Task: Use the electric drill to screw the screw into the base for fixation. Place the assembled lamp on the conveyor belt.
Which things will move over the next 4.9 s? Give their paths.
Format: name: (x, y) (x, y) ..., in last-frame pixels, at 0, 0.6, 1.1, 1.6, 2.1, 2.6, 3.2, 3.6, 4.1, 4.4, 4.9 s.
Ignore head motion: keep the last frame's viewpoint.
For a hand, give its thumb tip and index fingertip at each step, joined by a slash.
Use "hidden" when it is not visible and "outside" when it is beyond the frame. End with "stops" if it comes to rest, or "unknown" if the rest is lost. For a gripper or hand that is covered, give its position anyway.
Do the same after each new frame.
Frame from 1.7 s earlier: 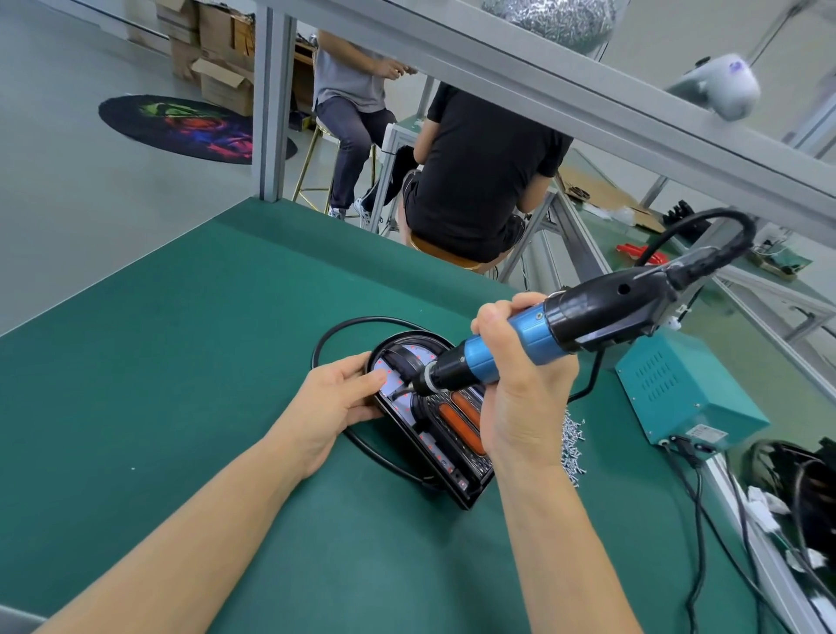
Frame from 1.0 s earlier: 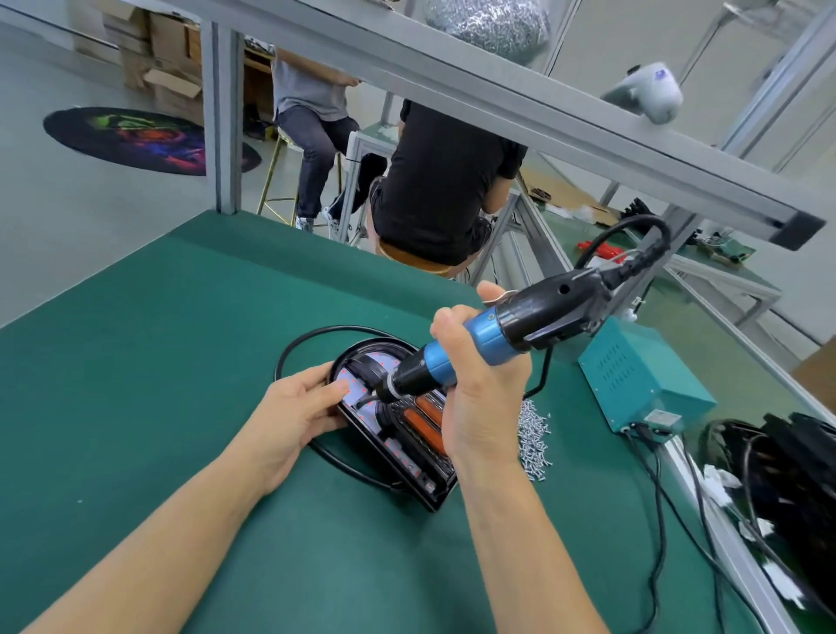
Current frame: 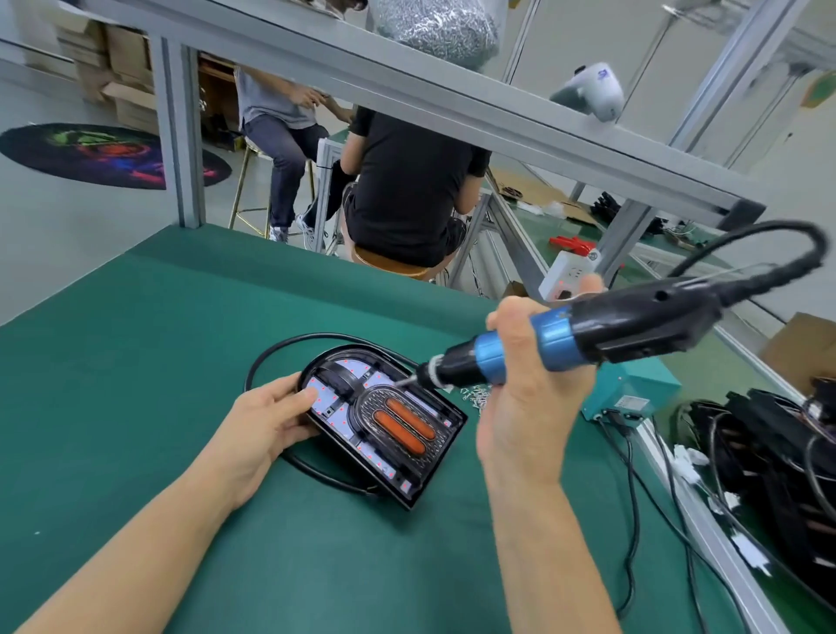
blue and black electric screwdriver: (562, 340) (649, 428) (603, 464) (585, 454) (586, 439) stops
left hand: (316, 395)/(335, 381) (313, 391)/(321, 377) (315, 392)/(323, 378) (314, 391)/(322, 378) (316, 392)/(323, 377) (315, 391)/(322, 378) (313, 384)/(329, 370) (338, 344)/(345, 334) (297, 420)/(260, 418) (285, 413)/(266, 420) (304, 395)/(306, 362)
right hand: (498, 301)/(571, 263) (603, 400)/(638, 390) (570, 413)/(607, 421) (560, 407)/(592, 410) (529, 375)/(533, 375) (441, 376)/(429, 362) (448, 396)/(427, 390) (408, 401)/(398, 414) (418, 401)/(405, 409) (418, 405)/(404, 409) (420, 405)/(412, 402)

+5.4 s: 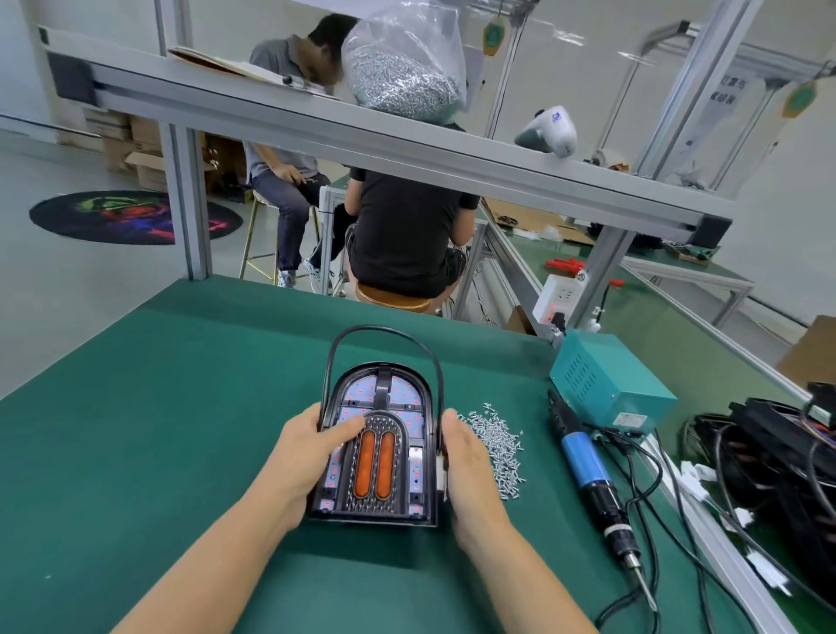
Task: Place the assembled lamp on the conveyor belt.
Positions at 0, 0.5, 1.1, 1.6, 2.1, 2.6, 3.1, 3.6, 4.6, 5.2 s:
black lamp with orange strips and cable: (378, 447) (345, 415) (376, 398) (382, 402) (419, 414) (561, 378) (758, 385) outside outside outside
left hand: (363, 421)/(365, 415) (322, 398)/(326, 392) (356, 385)/(372, 384) (363, 381)/(371, 384) (409, 385)/(415, 390) (528, 373)/(531, 329) (704, 361)/(719, 326) outside outside outside
right hand: (438, 414)/(418, 433) (451, 441)/(441, 423) (408, 453)/(398, 442) (436, 444)/(401, 412) (450, 407)/(438, 389) (591, 377)/(585, 357) (833, 380)/(826, 368) outside outside outside

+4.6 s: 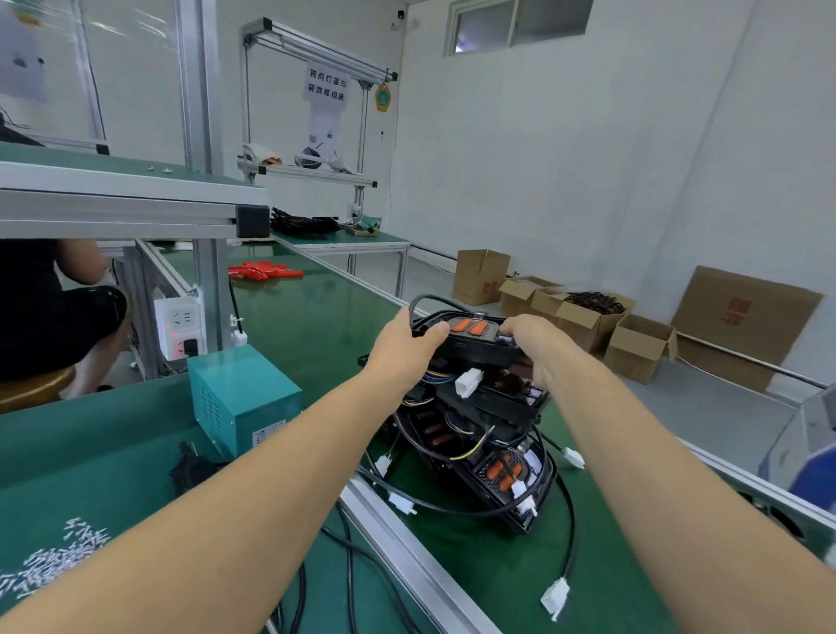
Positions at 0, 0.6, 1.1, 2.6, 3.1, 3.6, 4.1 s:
left hand: (445, 316)/(415, 309) (424, 319)/(414, 311) (437, 324)/(434, 322) (433, 347)/(474, 315) (441, 350)/(479, 313) (449, 349)/(476, 313) (382, 363)/(412, 304)
right hand: (506, 331)/(499, 335) (500, 344)/(500, 344) (512, 346)/(504, 341) (540, 377)/(529, 359) (537, 377)/(531, 362) (490, 313)/(498, 302) (461, 346)/(472, 318)

